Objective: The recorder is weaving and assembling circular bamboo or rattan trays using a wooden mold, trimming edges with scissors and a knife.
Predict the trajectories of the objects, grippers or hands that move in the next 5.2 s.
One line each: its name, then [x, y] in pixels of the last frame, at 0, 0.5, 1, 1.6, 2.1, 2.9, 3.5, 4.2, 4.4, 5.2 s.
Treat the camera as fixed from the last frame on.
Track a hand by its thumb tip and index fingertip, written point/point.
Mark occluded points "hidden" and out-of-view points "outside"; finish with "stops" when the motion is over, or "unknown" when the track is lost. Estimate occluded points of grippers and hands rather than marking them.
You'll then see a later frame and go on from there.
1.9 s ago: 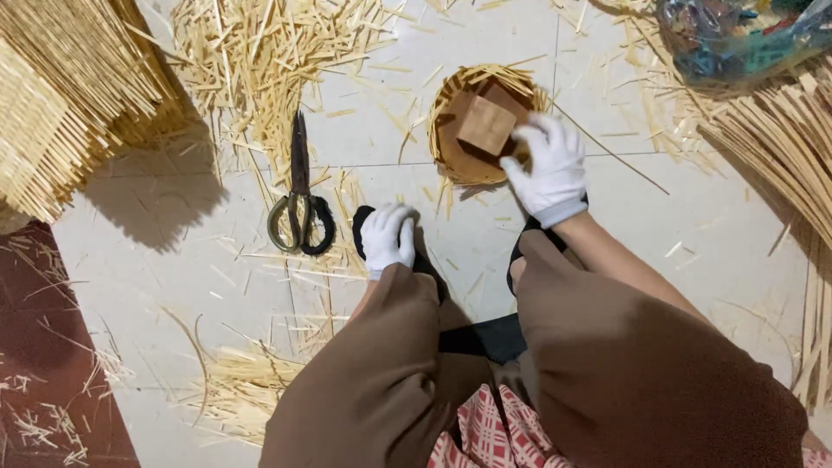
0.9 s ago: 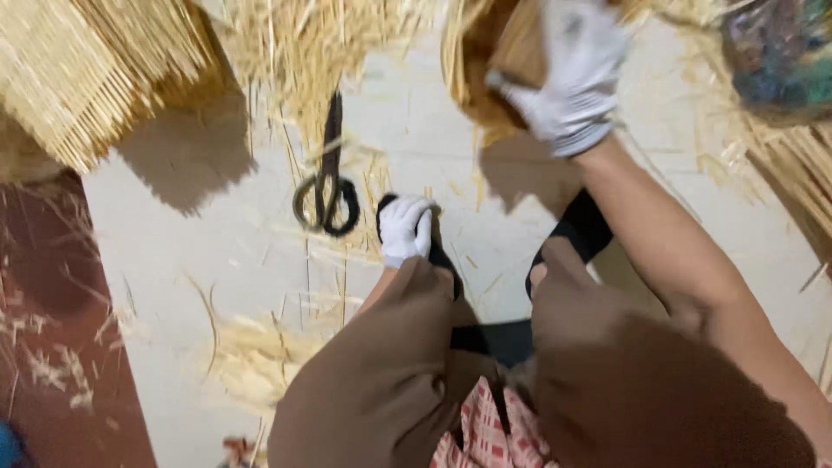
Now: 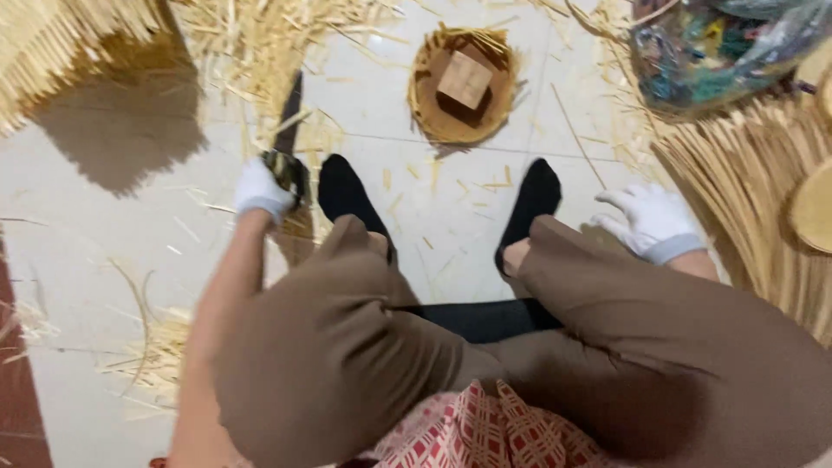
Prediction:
large black scissors: [283, 149] [254, 171] [346, 132] [381, 142] [374, 146] [384, 136] [383, 136] [389, 144] [383, 145] [387, 138]
round wooden mold with block handle: [464, 83] [464, 83] [405, 80] [397, 78] [393, 68] [395, 72] [406, 71] stops
round woven bamboo tray: [464, 88] [464, 88] [414, 96] [407, 95] [405, 80] [411, 81] [417, 86] [425, 86] stops
left hand: [289, 186]/[263, 171] [270, 183]/[252, 182] [357, 161]/[352, 167] [390, 168]/[373, 165] [373, 174]/[363, 169] [381, 168]/[369, 156] [381, 168]/[373, 151] [383, 170]/[380, 157] [386, 174]/[372, 168] [380, 172]/[368, 161]
right hand: [596, 216]/[603, 192] [511, 156]/[488, 133] [476, 142]/[479, 113] [479, 111]/[462, 85] [461, 110]/[463, 51] [450, 117]/[478, 30] [450, 124]/[462, 74] [457, 117]/[467, 64] [466, 118]/[473, 66] [463, 113]/[470, 67]

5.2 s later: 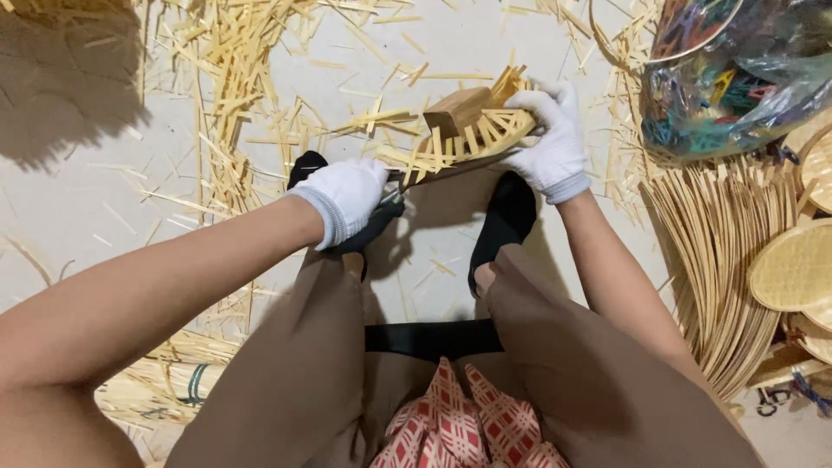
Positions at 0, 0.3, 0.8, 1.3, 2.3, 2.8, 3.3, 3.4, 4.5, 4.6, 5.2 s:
large black scissors: [406, 182] [398, 182] [414, 180] [409, 180] [416, 189] [417, 194] [418, 196] [410, 202] [414, 195] [402, 180] [425, 193]
round wooden mold with block handle: [462, 120] [475, 114] [454, 128] [470, 125] [488, 129] [494, 130] [496, 131] [494, 133] stops
round woven bamboo tray: [473, 140] [489, 131] [476, 145] [488, 139] [503, 146] [503, 153] [500, 154] stops
left hand: [382, 208]/[368, 188] [392, 209]/[369, 196] [394, 210]/[372, 189] [398, 207]/[380, 184] [395, 211]/[383, 191] [402, 217]/[383, 195] [399, 221]/[378, 203] [399, 219]/[380, 202] [395, 217]/[374, 203] [388, 209]/[374, 202] [408, 217]/[390, 196]
right hand: [490, 156]/[512, 106] [497, 159]/[522, 108] [485, 162]/[507, 95] [496, 157]/[560, 85] [509, 167]/[546, 115] [515, 171]/[546, 126] [523, 166]/[548, 127] [523, 165]/[545, 131] [513, 167]/[536, 133] [510, 168]/[538, 132] [517, 161]/[543, 130]

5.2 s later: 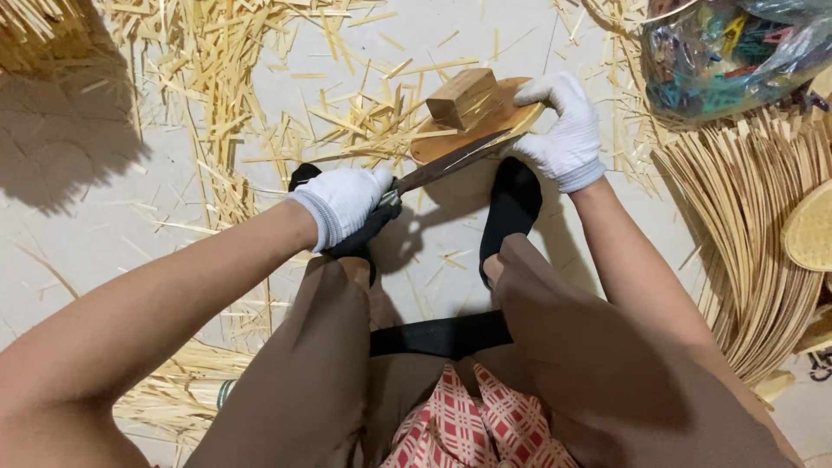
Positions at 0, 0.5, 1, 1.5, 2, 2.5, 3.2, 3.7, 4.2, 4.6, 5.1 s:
large black scissors: [402, 186] [403, 185] [421, 177] [362, 198] [247, 151] [275, 176] [361, 192] stops
round wooden mold with block handle: [469, 110] [477, 102] [464, 106] [486, 98] [476, 120] [462, 129] [452, 155] [455, 155] [448, 175] [444, 176] [439, 175]
round woven bamboo tray: [480, 130] [489, 122] [478, 127] [486, 117] [475, 126] [460, 133] [453, 151] [458, 136] [451, 157] [447, 159] [441, 164]
left hand: [394, 210]/[376, 191] [390, 203]/[374, 185] [390, 203]/[366, 186] [320, 209]/[304, 202] [247, 151]/[233, 153] [259, 121]/[253, 110] [402, 113]/[403, 113] [406, 128]/[414, 113] [441, 110]/[436, 129] [436, 110]/[430, 132] [430, 108]/[426, 117]
right hand: [502, 136]/[524, 100] [513, 124]/[535, 89] [499, 140]/[518, 99] [514, 145]/[541, 109] [497, 181]/[515, 142] [522, 128]/[528, 110] [508, 111]/[497, 106] [509, 138]/[499, 124] [484, 121]/[484, 135] [483, 122]/[480, 136] [479, 123]/[467, 122]

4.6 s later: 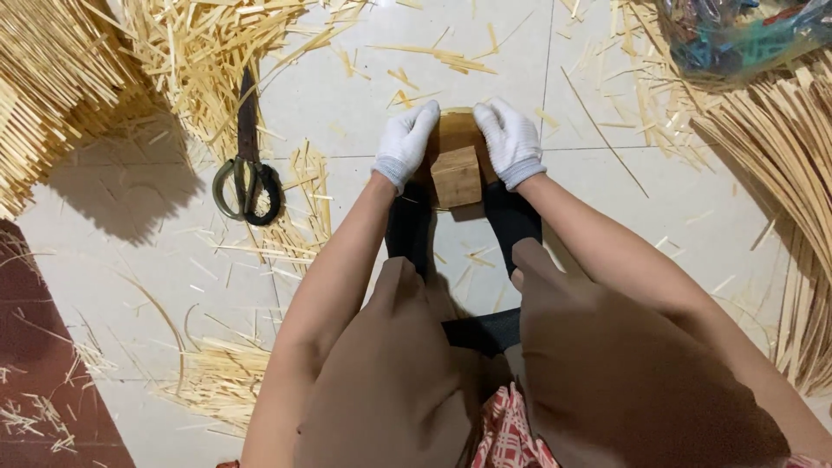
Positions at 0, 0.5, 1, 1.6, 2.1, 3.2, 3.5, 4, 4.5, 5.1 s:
round wooden mold with block handle: [456, 166] [457, 167] [463, 155] [276, 118] stops
round woven bamboo tray: [456, 149] [458, 156] [462, 163] [462, 163] [464, 164] [459, 157] [464, 171] [462, 161] [459, 173] [463, 175]
left hand: [435, 107]/[437, 128] [435, 107]/[437, 116] [477, 188]/[498, 161] [325, 117]/[302, 92] [432, 122]/[428, 122] [421, 110]/[418, 111] [428, 128]/[421, 126] [424, 117]/[422, 118] [433, 130]/[427, 128] [427, 133]/[421, 130]
right hand: [477, 107]/[483, 122] [482, 109]/[475, 111] [478, 108]/[489, 106] [467, 107]/[471, 103] [459, 113]/[464, 107] [496, 119]/[504, 116] [461, 112]/[463, 107] [495, 115]/[501, 110] [470, 118]/[471, 114] [457, 120]/[459, 119]

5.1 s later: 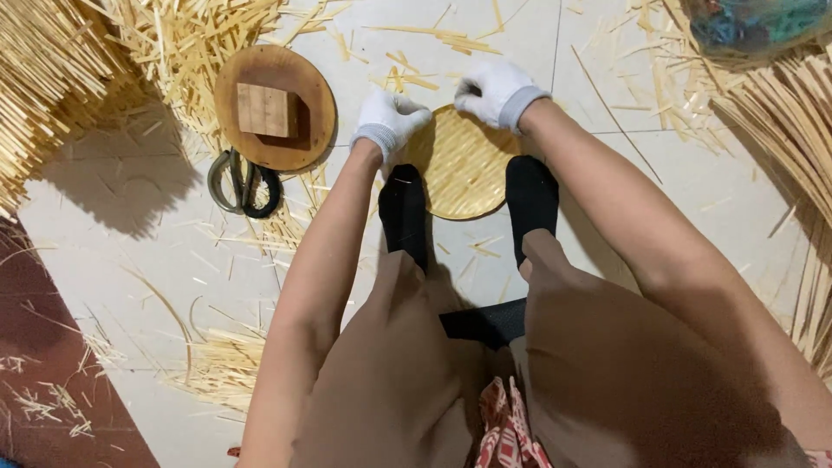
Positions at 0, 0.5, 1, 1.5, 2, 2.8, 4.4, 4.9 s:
round woven bamboo tray: [464, 161] [460, 136] [466, 138] [465, 142] [470, 139] [474, 142] [469, 151] [471, 150]
long thin bamboo strip: hidden hidden hidden [764, 146] [598, 74] [582, 76] [575, 143] [575, 142]
left hand: [426, 117]/[420, 115] [412, 136]/[405, 134] [416, 134]/[404, 131] [414, 123]/[404, 116] [416, 122]/[410, 119] [437, 116]/[427, 107] [444, 103]/[441, 98] [446, 102]/[443, 98]
right hand: [457, 103]/[460, 101] [543, 92]/[544, 75] [807, 150]/[814, 150] [779, 162]/[782, 156] [498, 80]/[505, 74] [484, 76]/[489, 71] unknown

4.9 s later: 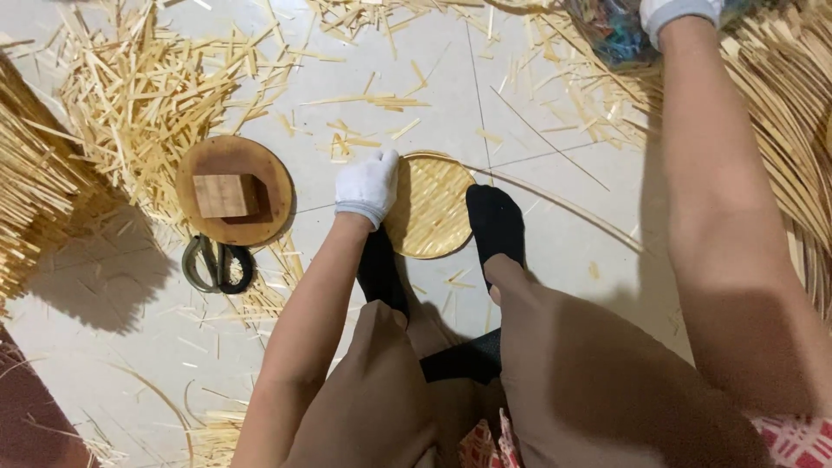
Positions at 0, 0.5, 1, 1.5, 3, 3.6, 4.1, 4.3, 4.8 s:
round woven bamboo tray: [425, 205] [424, 203] [414, 203] [424, 173] [410, 196] [409, 177] [411, 184] stops
long thin bamboo strip: [517, 183] [503, 177] [490, 174] [466, 119] [478, 158] [438, 118] [403, 133] stops
yellow clothespin: hidden hidden [400, 157] [372, 165] [389, 247] [426, 237] [440, 238] stops
left hand: [392, 168]/[389, 165] [388, 171]/[389, 163] [384, 172]/[386, 159] [372, 178]/[368, 179] [374, 167]/[366, 164] [363, 176]/[358, 169] [365, 200]/[365, 146] [361, 190]/[366, 143] [383, 152]/[378, 139]

